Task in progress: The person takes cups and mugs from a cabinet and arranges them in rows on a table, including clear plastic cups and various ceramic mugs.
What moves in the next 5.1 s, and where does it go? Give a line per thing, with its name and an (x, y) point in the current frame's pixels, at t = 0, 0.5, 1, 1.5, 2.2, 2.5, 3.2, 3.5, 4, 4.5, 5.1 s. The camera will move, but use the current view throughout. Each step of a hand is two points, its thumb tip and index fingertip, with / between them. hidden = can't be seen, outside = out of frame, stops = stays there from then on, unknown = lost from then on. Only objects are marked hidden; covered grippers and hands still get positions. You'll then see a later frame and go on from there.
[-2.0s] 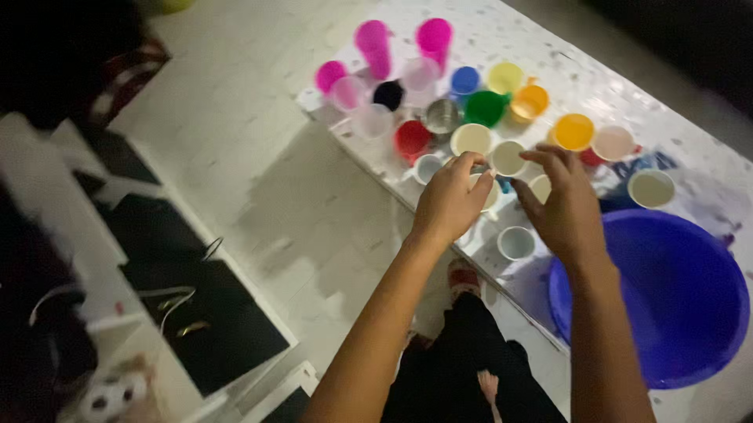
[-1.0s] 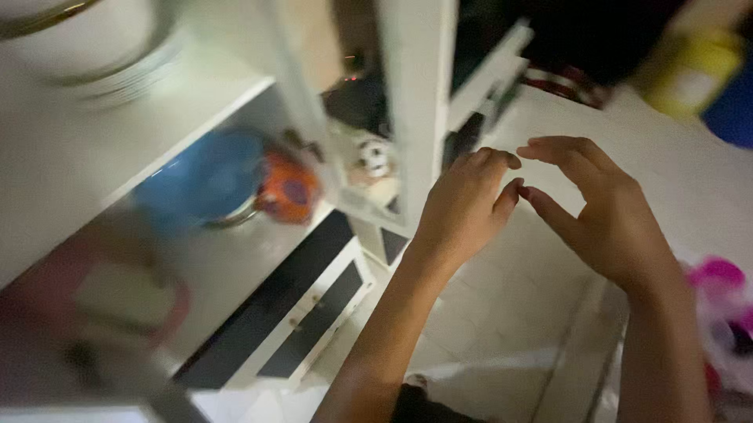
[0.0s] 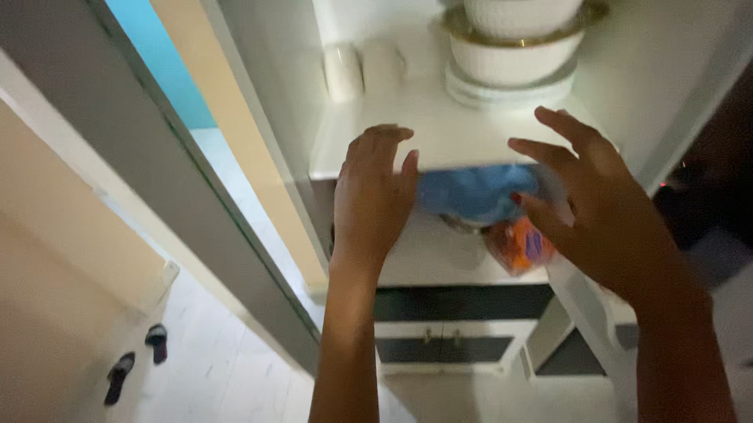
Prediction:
cream ceramic mug: (381, 67) (381, 67) (381, 67) (382, 29) (397, 41) (499, 89) hidden hidden hidden hidden hidden
left hand: (414, 156)/(407, 133) (381, 135)/(374, 117) (390, 103)/(378, 95) (385, 55)/(365, 46) (378, 62)/(357, 58) (416, 95)/(405, 86) unknown
right hand: (523, 208)/(519, 145) (458, 172)/(465, 121) (408, 135)/(405, 113) (382, 66)/(402, 21) (381, 59)/(409, 35) (487, 102)/(514, 86) unknown

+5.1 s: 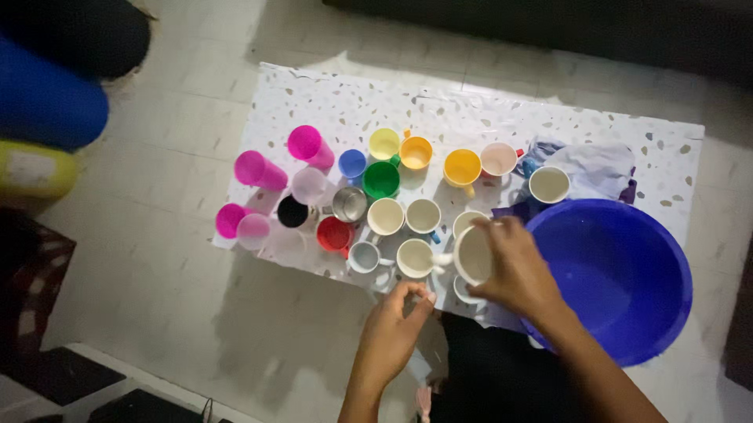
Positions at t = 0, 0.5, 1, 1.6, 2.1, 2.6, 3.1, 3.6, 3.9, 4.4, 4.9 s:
cream ceramic mug: (475, 255) (495, 162) (458, 165) (421, 171) (331, 293) stops
left hand: (429, 298)/(420, 296) (470, 222)/(464, 229) (436, 221)/(431, 225) (400, 214)/(393, 214) (257, 382)/(248, 377) outside unknown
right hand: (472, 290)/(475, 219) (477, 187)/(510, 151) (453, 194)/(458, 154) (422, 195)/(430, 152) (253, 362)/(230, 351) outside unknown

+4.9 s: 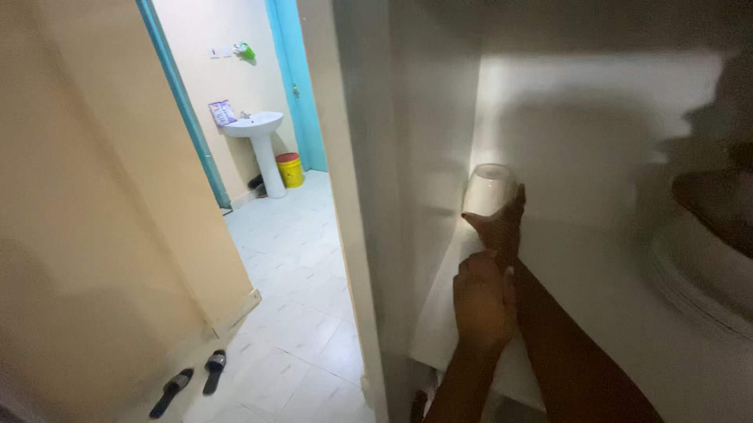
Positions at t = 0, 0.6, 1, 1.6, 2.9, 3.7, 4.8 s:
cream ceramic mug: (489, 194) (528, 205) (640, 275) hidden hidden hidden hidden
left hand: (505, 271)/(491, 258) (513, 255)/(494, 238) (522, 254)/(505, 236) outside unknown
right hand: (460, 215)/(495, 190) (499, 209)/(541, 191) (600, 242)/(591, 228) outside unknown

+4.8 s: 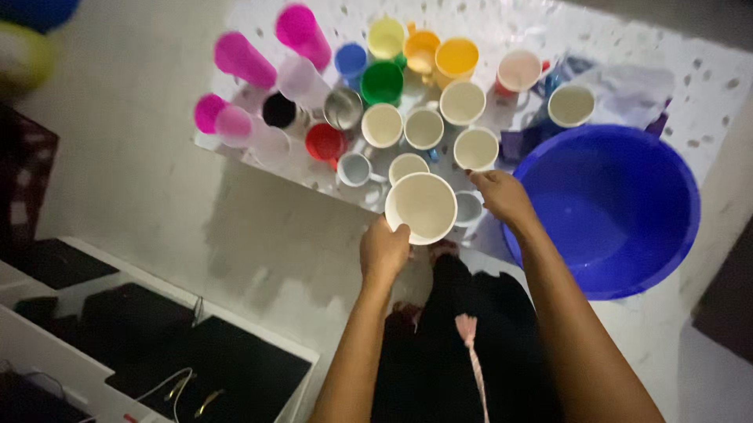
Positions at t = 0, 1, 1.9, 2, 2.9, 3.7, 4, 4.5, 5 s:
cream ceramic mug: (420, 209) (424, 241) (430, 232) (432, 229) (462, 207) stops
left hand: (405, 227)/(411, 227) (411, 242)/(405, 227) (414, 232)/(407, 218) (415, 229)/(410, 224) (403, 216)/(381, 208) (26, 324)/outside outside outside outside
right hand: (470, 171)/(474, 181) (474, 207)/(480, 197) (472, 213)/(474, 206) (472, 213)/(473, 206) (449, 205)/(449, 188) (228, 271)/(198, 216) (81, 271)/(18, 200) (30, 217)/outside outside

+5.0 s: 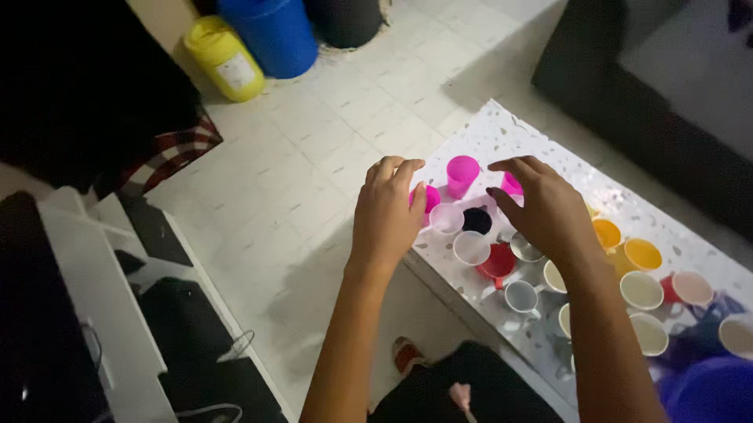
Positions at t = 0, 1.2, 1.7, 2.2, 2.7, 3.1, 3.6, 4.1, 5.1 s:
pink plastic tumbler: (461, 176) (461, 176) (461, 176) (461, 176) (461, 176) (444, 172) (455, 152) (465, 106) (473, 82)
left hand: (422, 186)/(418, 166) (379, 85)/(387, 74) (392, 84)/(403, 80) (410, 110)/(419, 112) (421, 145)/(426, 146) (419, 148)/(421, 149) (427, 137)/(427, 134) (449, 101)/(451, 98) (440, 158)/(446, 162)
right hand: (492, 198)/(495, 173) (425, 127)/(436, 120) (410, 126)/(425, 127) (403, 141)/(414, 140) (416, 174)/(423, 173) (417, 174)/(420, 174) (431, 147)/(437, 144) (450, 112)/(455, 109) (443, 153)/(450, 151)

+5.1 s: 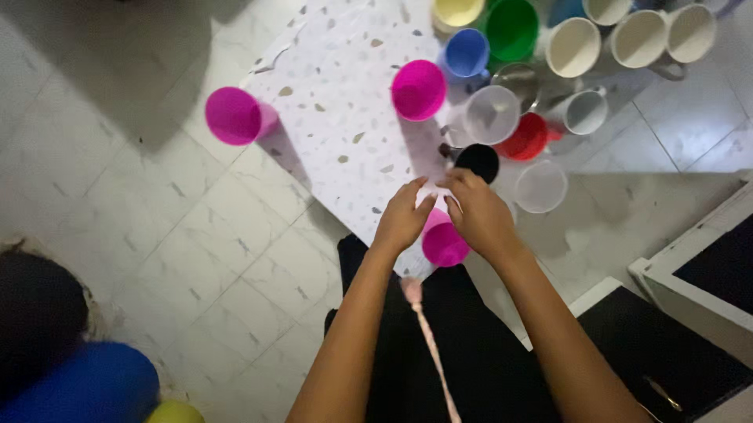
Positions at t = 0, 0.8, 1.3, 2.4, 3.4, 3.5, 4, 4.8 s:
pink plastic tumbler: (240, 116) (240, 116) (240, 116) (262, 105) (239, 94) stops
pink plastic tumbler: (419, 90) (419, 90) (430, 65) (291, 48) (281, 50) stops
pink plastic tumbler: (444, 240) (444, 240) (444, 240) (444, 240) (444, 240) (444, 240) (456, 229) (437, 186)
left hand: (432, 196)/(424, 179) (422, 167)/(415, 156) (352, 151)/(351, 142) (265, 128)/(238, 118) (327, 166)/(315, 163) (384, 192)/(367, 183) (437, 232)/(425, 221) (417, 209)/(409, 200)
right hand: (449, 203)/(442, 188) (450, 152)/(439, 137) (429, 119)/(417, 103) (303, 97)/(294, 81) (382, 147)/(365, 131) (422, 188)/(409, 172) (471, 255)/(460, 247) (457, 226)/(439, 217)

